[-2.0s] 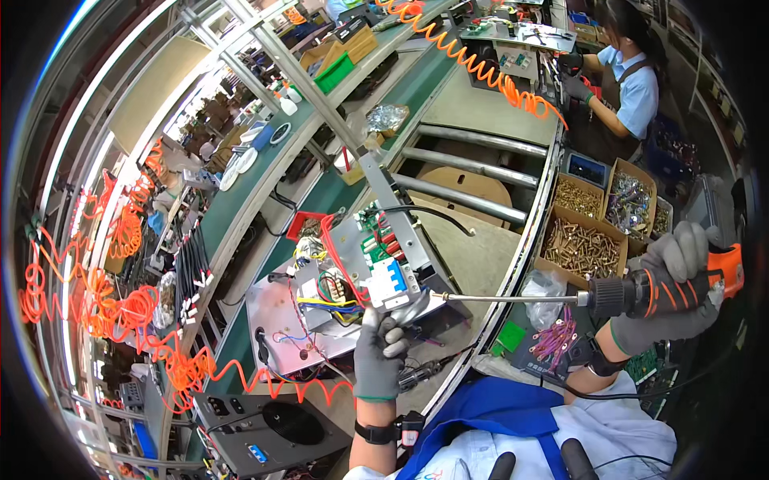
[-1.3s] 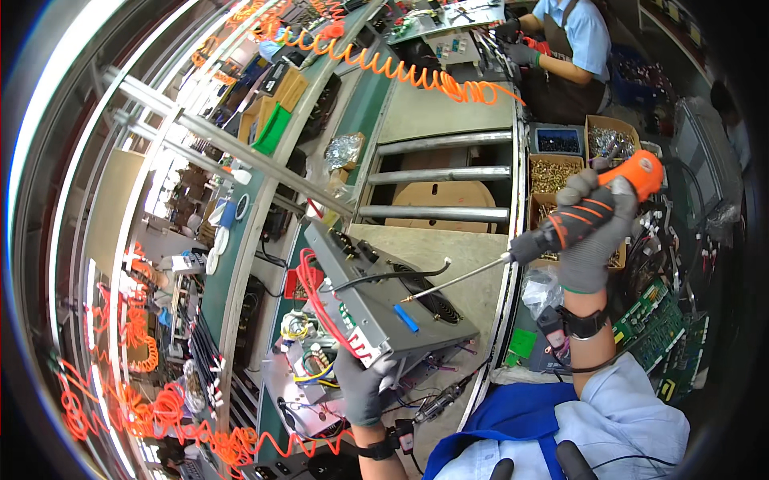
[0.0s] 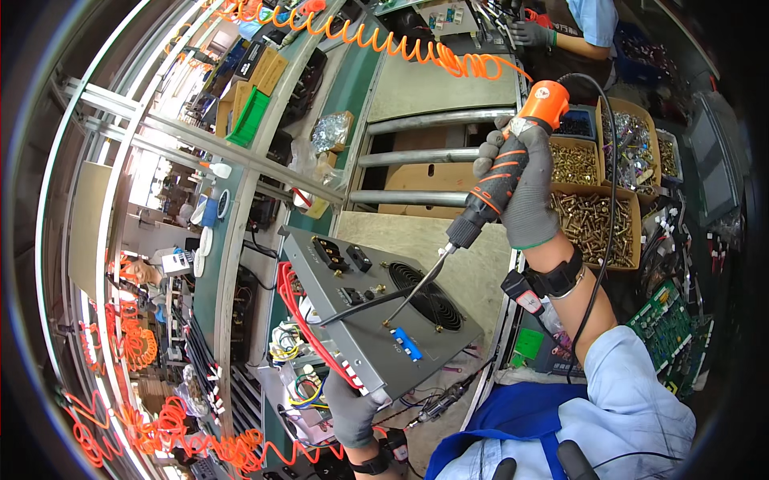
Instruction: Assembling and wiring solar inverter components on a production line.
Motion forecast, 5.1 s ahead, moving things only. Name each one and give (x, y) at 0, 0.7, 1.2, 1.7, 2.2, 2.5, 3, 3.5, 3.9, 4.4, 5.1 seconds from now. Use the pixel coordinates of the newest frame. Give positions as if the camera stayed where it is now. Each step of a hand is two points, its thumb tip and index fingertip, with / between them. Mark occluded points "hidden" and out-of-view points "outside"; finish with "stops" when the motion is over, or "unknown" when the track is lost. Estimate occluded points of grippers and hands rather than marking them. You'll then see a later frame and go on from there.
orange and black electric screwdriver: (505, 174) (502, 181) (632, 308) (641, 379) (648, 365) (628, 269) (582, 232) (548, 217) (543, 215) (531, 201) (514, 194)
small brass screw: hidden hidden (443, 365) (443, 361) (446, 360) (424, 359) (414, 359) (408, 363) stops
left hand: (394, 382)/(364, 358) (389, 377)/(365, 354) (418, 394)/(438, 376) (426, 405)/(438, 385) (432, 398)/(450, 387) (357, 410)/(341, 381) (367, 391)/(323, 352) (392, 369)/(335, 353) (391, 376)/(332, 358) (373, 373)/(351, 360) (364, 376)/(350, 366)
right hand: (523, 125)/(503, 126) (524, 131)/(502, 130) (695, 287)/(677, 239) (686, 389)/(696, 328) (697, 374)/(699, 313) (680, 241)/(658, 206) (622, 192)/(594, 174) (571, 164)/(546, 158) (567, 162)/(540, 154) (564, 152)/(539, 145) (541, 149)/(517, 143)

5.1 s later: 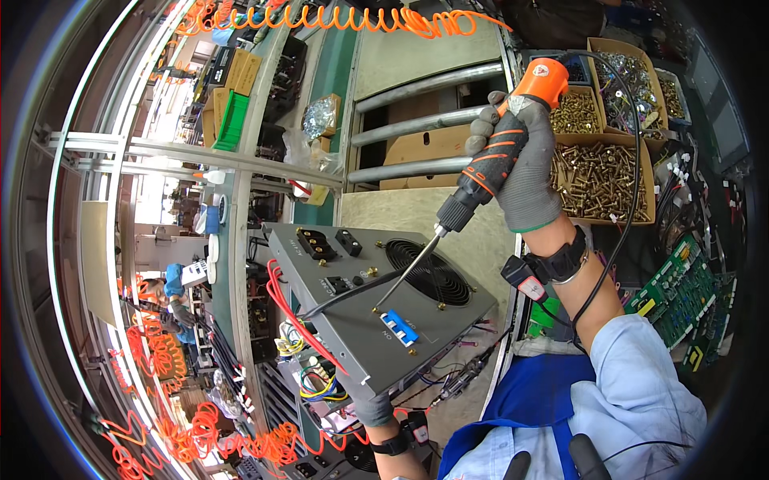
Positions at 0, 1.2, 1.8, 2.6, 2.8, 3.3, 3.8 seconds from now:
orange and black electric screwdriver: (499, 154) (481, 133) (657, 201) (584, 333) stops
gray metal inverter chassis: (367, 324) (368, 322) (358, 350) (385, 301) (377, 307) (369, 336) (294, 462)
left hand: (375, 361)/(363, 352) (375, 359)/(356, 345) (360, 435)/(330, 438) (356, 400)/(350, 396) (359, 398)/(353, 396) (399, 446)/(386, 445) (403, 451)/(386, 450)
right hand: (523, 99)/(496, 97) (479, 85)/(461, 88) (643, 212)/(643, 184) (468, 355)/(459, 332) (390, 308)/(383, 274) (365, 183)/(369, 168) (387, 411)/(371, 406)

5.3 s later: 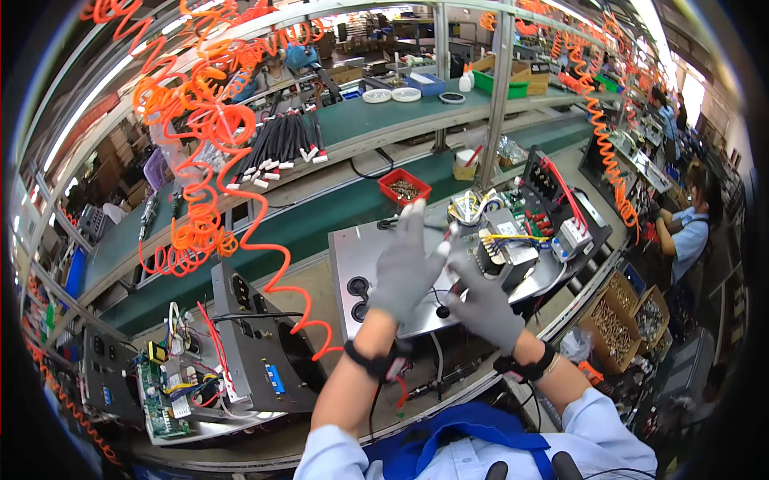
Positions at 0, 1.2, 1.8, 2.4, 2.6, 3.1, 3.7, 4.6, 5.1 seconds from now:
twisted red and black wire: (449, 240) (471, 290) (395, 247) (382, 255) (405, 251) (413, 246) hidden hidden hidden
thin red and blue wire: (445, 276) (445, 276) (445, 276) (445, 276) (445, 276) (474, 296) (476, 285) (435, 265) (433, 261)
left hand: (444, 250)/(421, 207) (382, 238)/(384, 225) (305, 253)/(304, 252) (366, 250)/(347, 228) stops
right hand: (448, 301)/(449, 272) (541, 329)/(534, 338) (470, 214)/(465, 203) (392, 258)/(386, 243) (427, 295)/(434, 279) (476, 302)/(469, 300) (457, 261)/(456, 259) (462, 268)/(462, 265) (450, 289)/(451, 289)

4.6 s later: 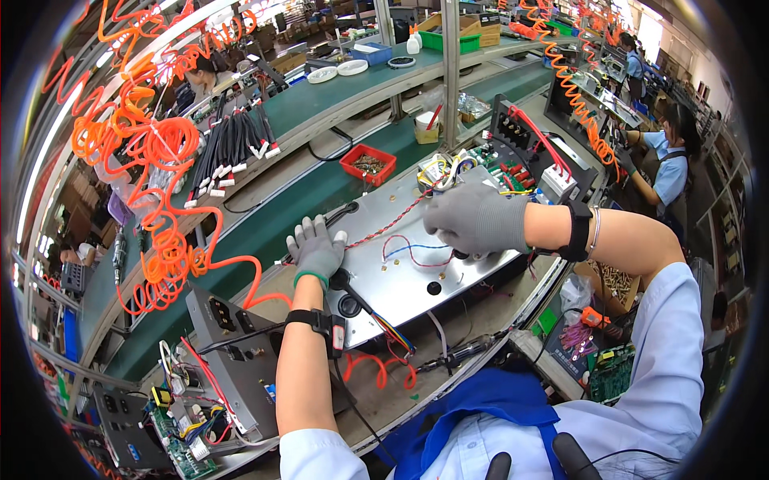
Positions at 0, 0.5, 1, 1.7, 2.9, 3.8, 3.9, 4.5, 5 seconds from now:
right hand: (445, 238)/(444, 234) (437, 263)/(438, 262) (520, 77)/(517, 69) (469, 160)/(468, 152) (556, 345)/(568, 325) (440, 427)/(421, 410) (429, 432)/(409, 416) outside outside

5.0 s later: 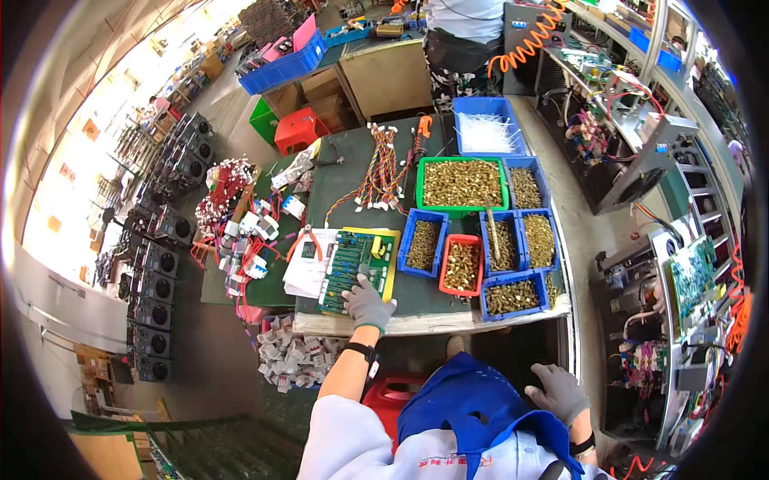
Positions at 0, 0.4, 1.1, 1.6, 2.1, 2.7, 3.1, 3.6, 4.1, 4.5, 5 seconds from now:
green circuit board with yellow backing sheet: (358, 270) (356, 267) (352, 263) (435, 356) (483, 448) (423, 447) (395, 456) (381, 473) outside (456, 460) (551, 403)
green circuit board: outside outside outside outside outside outside outside outside outside outside (300, 396)
left hand: (394, 304)/(357, 277) (382, 305)/(348, 277) (385, 300)/(347, 278) (360, 318)/(369, 285) (400, 417)/(425, 397) outside/(339, 479) outside outside outside outside (272, 393)/(266, 385)
right hand: (528, 391)/(536, 367) (499, 348)/(501, 325) (365, 261)/(368, 265) (478, 334)/(465, 327) (531, 435)/(499, 392) (462, 440)/(437, 410) (427, 456)/(409, 429) (409, 469)/(395, 449) (437, 467)/(407, 434) (495, 439)/(461, 404) (581, 407)/(567, 368)

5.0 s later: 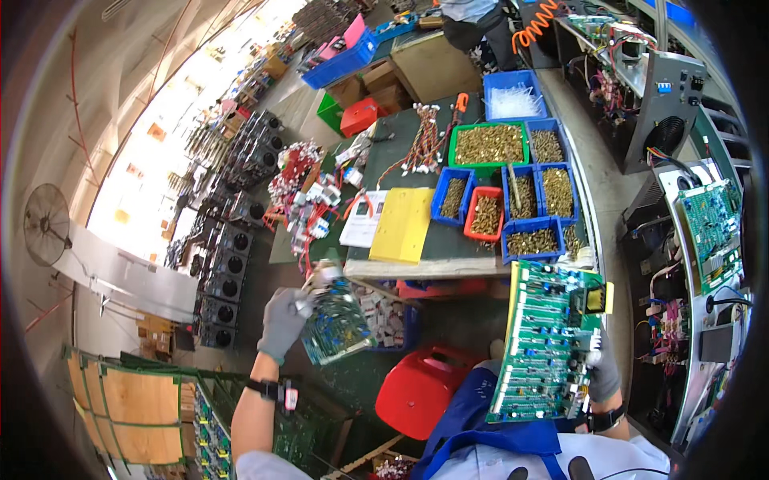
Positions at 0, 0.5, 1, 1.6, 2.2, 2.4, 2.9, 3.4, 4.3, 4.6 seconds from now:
green circuit board with yellow backing sheet: (550, 342) (578, 299) (566, 297) (575, 324) (574, 456) (579, 463) (583, 453) (577, 444) (596, 479) (596, 472)
green circuit board: (333, 318) (381, 216) (400, 222) (405, 226) (405, 226) (405, 226) hidden hidden hidden hidden
left hand: (308, 306)/(304, 299) (389, 230)/(388, 231) (406, 227)/(408, 228) (572, 196)/(612, 233) (656, 359)/(640, 439) (666, 397)/(646, 441) (646, 417)/(646, 432) (649, 397)/(645, 413) (566, 443)/(590, 432) (567, 437)/(589, 428)
right hand: (586, 357)/(580, 318) (600, 322)/(601, 287) (579, 326)/(590, 300) (577, 387)/(616, 335) outside/(593, 463) outside/(582, 476) (570, 475)/(584, 458) (576, 461)/(585, 448) outside outside

